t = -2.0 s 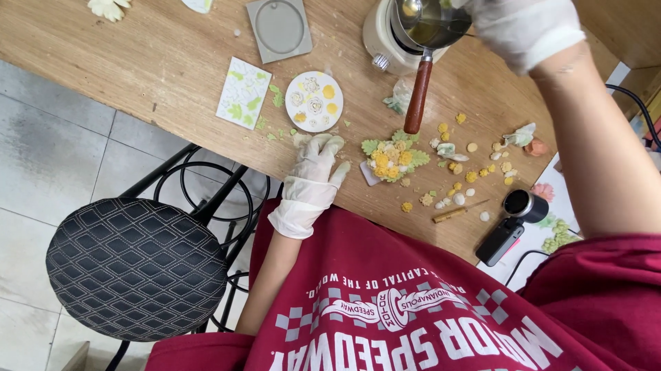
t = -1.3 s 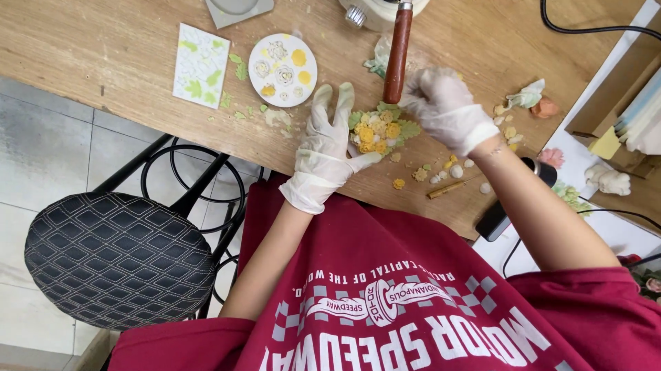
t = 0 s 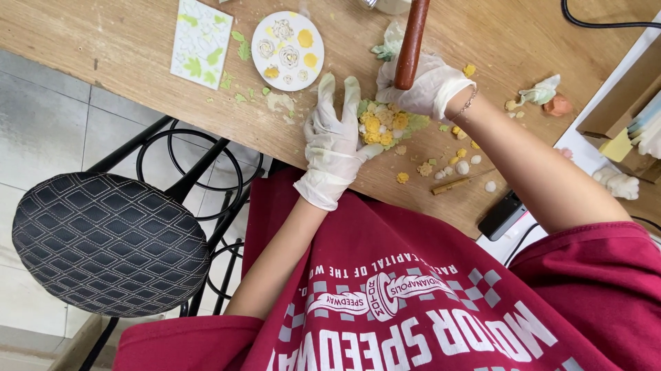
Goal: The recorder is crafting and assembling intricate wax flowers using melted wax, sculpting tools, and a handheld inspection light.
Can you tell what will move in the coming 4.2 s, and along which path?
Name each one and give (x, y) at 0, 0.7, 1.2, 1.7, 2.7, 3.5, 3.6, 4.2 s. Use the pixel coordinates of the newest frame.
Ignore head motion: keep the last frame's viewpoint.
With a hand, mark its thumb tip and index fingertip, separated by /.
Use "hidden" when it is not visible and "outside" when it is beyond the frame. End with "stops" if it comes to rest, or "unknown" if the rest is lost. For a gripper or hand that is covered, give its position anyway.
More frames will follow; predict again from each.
left hand: (379, 151)/(351, 80) (380, 150)/(352, 80) (379, 150)/(354, 80) (377, 152)/(355, 80) (373, 161)/(365, 93) (372, 156)/(370, 94) (368, 157)/(367, 95) (351, 160)/(346, 106)
right hand: (386, 92)/(390, 92) (386, 92)/(390, 91) (379, 96)/(384, 87) (383, 91)/(386, 87) (501, 175)/(489, 170) (473, 193)/(466, 187) (474, 191)/(467, 186) (468, 190)/(461, 183)

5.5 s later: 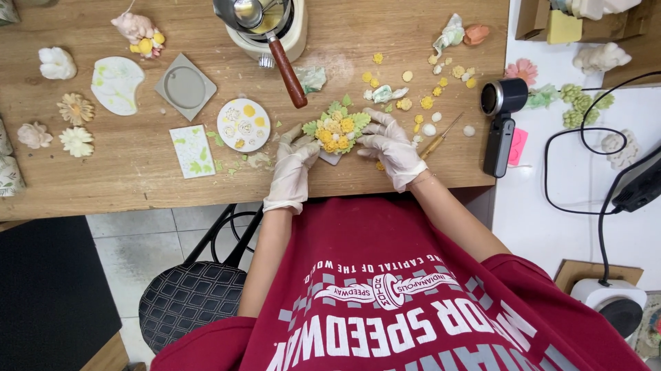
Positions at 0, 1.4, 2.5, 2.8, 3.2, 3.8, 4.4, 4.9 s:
left hand: (314, 144)/(300, 125) (328, 142)/(303, 122) (330, 142)/(304, 123) (329, 142)/(303, 123) (329, 143)/(304, 123) (299, 162)/(276, 146) (292, 166)/(285, 156) (288, 191)/(285, 184)
right hand: (365, 139)/(367, 111) (368, 117)/(362, 122) (367, 117)/(363, 123) (367, 118)/(362, 123) (367, 118)/(363, 122) (444, 117)/(432, 116) (451, 122)/(445, 118) (455, 129)/(457, 122)

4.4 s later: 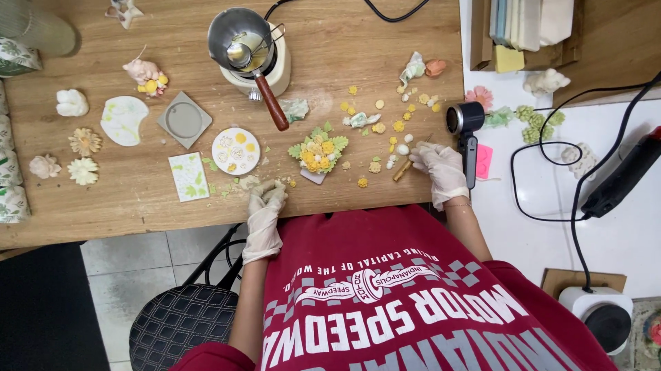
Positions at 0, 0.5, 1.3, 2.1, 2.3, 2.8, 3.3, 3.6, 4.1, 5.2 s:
small pale yellow wax flower: (346, 165) (346, 165) (346, 165) (346, 165) (346, 165) (346, 165) (347, 171) (329, 171) (314, 169) (317, 190)
left hand: (280, 190)/(274, 183) (277, 215)/(275, 208) (277, 224)/(275, 220) (282, 226)/(280, 220) (281, 227)/(279, 221) (283, 227)/(281, 220) (282, 232)/(280, 226) (283, 228)/(280, 221) (296, 203)/(292, 194) (322, 196)/(320, 181)
right hand: (423, 148)/(418, 144) (426, 153)/(427, 147) (382, 146)/(386, 127) (379, 156)/(384, 140) (386, 157)/(391, 138) (358, 175)/(361, 163) (347, 176)/(354, 172) (332, 172)/(336, 168) (316, 173)/(317, 167) (327, 191)/(325, 188)

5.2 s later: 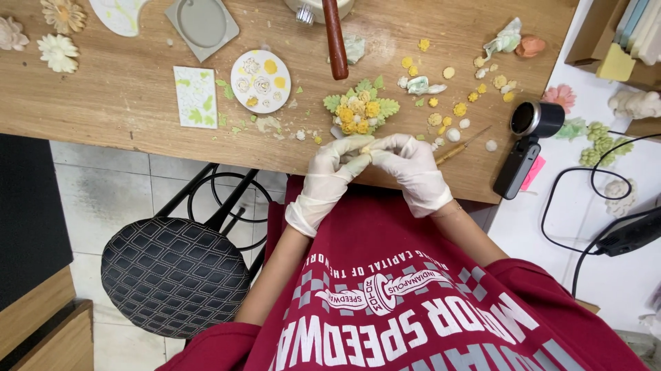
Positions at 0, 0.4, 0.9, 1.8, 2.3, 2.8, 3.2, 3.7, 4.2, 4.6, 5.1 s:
metal spoon: outside outside outside (336, 24) (362, 66) (374, 102) (379, 101) hidden hidden hidden hidden
small pale yellow wax flower: (366, 150) (333, 166) (296, 184) (313, 143) (325, 116) (356, 108) (365, 110) (359, 121) (358, 142) (378, 129) hidden
left hand: (367, 159)/(367, 138) (327, 176)/(324, 167) (303, 192)/(294, 177) (309, 173)/(307, 164) (306, 123)/(323, 110) (341, 119)/(350, 109) (349, 116)/(357, 105) (340, 129)/(359, 112) (346, 145)/(355, 134) (379, 138)/(372, 121) (375, 133)/(374, 118)
right hand: (376, 154)/(372, 149) outside outside outside (459, 76)/(442, 83) (423, 156)/(421, 147) (420, 179)/(408, 159) (464, 3)/(448, 21) (454, 2)/(453, 11) (483, 122)/(496, 100) (475, 136)/(484, 117)

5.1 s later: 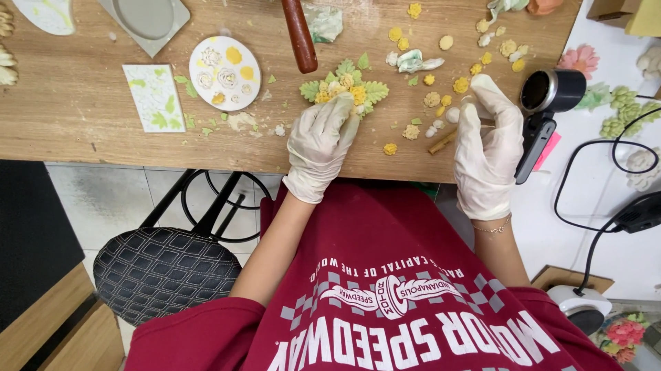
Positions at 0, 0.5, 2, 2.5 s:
left hand: (353, 114)/(348, 97) (351, 118)/(341, 99) (323, 76)/(318, 96) (326, 72)/(320, 86)
right hand: (467, 110)/(478, 87) (411, 124)/(421, 106) (342, 115)/(349, 111) (347, 119)/(349, 110)

